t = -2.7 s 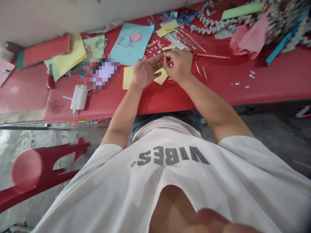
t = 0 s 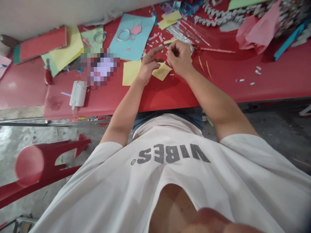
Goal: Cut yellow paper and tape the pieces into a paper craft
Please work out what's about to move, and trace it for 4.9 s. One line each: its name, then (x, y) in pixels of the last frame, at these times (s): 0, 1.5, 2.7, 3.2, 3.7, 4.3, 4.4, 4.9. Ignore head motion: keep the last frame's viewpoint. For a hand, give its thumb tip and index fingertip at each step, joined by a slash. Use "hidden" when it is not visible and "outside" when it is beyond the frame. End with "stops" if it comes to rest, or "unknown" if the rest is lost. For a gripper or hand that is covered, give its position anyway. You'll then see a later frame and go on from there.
small folded yellow paper: (162, 71) (164, 64) stops
left hand: (158, 65)/(162, 49) (163, 62)/(160, 59) (164, 59)/(159, 60) (163, 61)/(160, 61) (163, 62)/(161, 57) (161, 60)/(159, 58) (160, 59)/(161, 55) (160, 57)/(157, 50)
right hand: (167, 50)/(169, 55) (165, 60)/(167, 51) (167, 63)/(167, 60) (164, 62)/(167, 60) (165, 62)/(167, 61) (164, 62)/(163, 59) (164, 61)/(163, 56) (163, 61)/(165, 50)

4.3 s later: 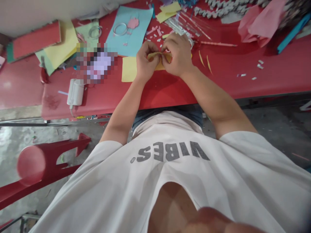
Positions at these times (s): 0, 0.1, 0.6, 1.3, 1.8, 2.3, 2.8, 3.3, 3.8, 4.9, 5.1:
small folded yellow paper: (160, 61) (160, 61) (162, 62) (160, 66) (163, 70) stops
white tape roll: (187, 42) (187, 42) (187, 42) (182, 45) (163, 40) (169, 42) (171, 42) (164, 43) (187, 43) (195, 41) (195, 41)
left hand: (159, 55)/(158, 54) (158, 55)/(159, 50) (159, 52)/(155, 45) (155, 59)/(153, 50) (159, 56)/(158, 39) (163, 55)/(160, 47) (165, 56)/(166, 45) (151, 43)/(155, 54) (144, 43)/(155, 57) (158, 65)/(164, 47) (157, 66)/(165, 47)
right hand: (162, 58)/(161, 54) (162, 57)/(161, 51) (162, 57)/(163, 45) (181, 52)/(180, 55) (161, 51)/(161, 51) (164, 52)/(162, 52) (162, 53)/(161, 54) (159, 56)/(161, 58) (180, 47)/(180, 50) (167, 52)/(169, 48) (168, 52)/(170, 51)

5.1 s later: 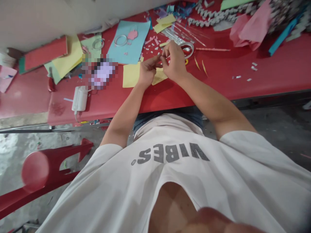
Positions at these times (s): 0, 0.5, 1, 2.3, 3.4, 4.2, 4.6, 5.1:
left hand: (156, 71)/(162, 55) (160, 71)/(165, 50) (165, 75)/(170, 48) (155, 67)/(159, 49) (153, 68)/(163, 53) (157, 66)/(165, 53) (155, 65)/(160, 59) (151, 64)/(161, 53)
right hand: (165, 59)/(167, 58) (167, 52)/(173, 57) (169, 51)/(169, 52) (172, 53)/(170, 53) (158, 59)/(162, 60) (168, 55)/(165, 53) (160, 55)/(165, 58) (164, 55)/(164, 57)

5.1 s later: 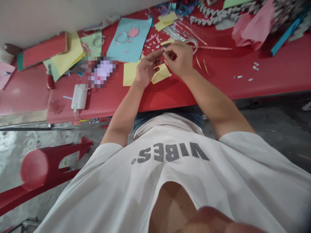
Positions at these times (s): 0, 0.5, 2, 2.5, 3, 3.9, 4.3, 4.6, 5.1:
left hand: (152, 62)/(163, 52) (155, 65)/(166, 54) (158, 71)/(158, 59) (159, 63)/(155, 59) (159, 62)/(155, 64) (158, 65)/(156, 65) (157, 67)/(157, 65) (158, 67)/(157, 66) (157, 68)/(159, 63)
right hand: (165, 54)/(165, 56) (167, 57)/(165, 58) (163, 60)/(164, 62) (161, 59)/(163, 62) (160, 61)/(163, 63) (159, 60)/(162, 63) (160, 60)/(164, 63) stops

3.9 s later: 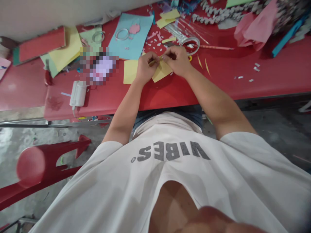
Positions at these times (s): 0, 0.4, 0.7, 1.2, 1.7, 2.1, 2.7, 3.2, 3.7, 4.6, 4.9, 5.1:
left hand: (160, 63)/(157, 63) (159, 65)/(158, 63) (159, 65)/(158, 64) (159, 66)/(160, 61) (162, 66)/(162, 64) (161, 63)/(160, 63) (162, 59)/(160, 61) (160, 59)/(160, 53) (162, 58)/(159, 61) (158, 57)/(156, 61) unknown
right hand: (161, 58)/(163, 61) (161, 58)/(165, 61) (162, 58)/(166, 61) (163, 60)/(166, 62) (165, 62)/(167, 61) (164, 60)/(164, 56) (163, 61)/(165, 46) (164, 59)/(167, 49) (162, 60)/(165, 46) (169, 55)/(168, 48) (188, 56)/(186, 51) (183, 53)/(185, 55)

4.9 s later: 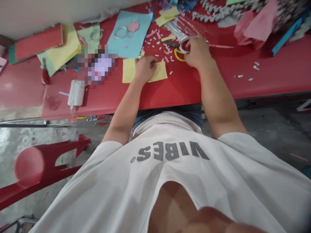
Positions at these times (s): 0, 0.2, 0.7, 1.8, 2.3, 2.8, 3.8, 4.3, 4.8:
white tape roll: (188, 45) (187, 43) (171, 48) (166, 49) (191, 48) (193, 51) stops
right hand: (189, 54)/(187, 49) (183, 51)/(185, 53) (163, 63)/(165, 59) (156, 63)/(165, 63) (184, 51)/(187, 49) (169, 54)/(169, 48) (169, 51)/(174, 56) (169, 55)/(174, 54) (172, 53)/(173, 48)

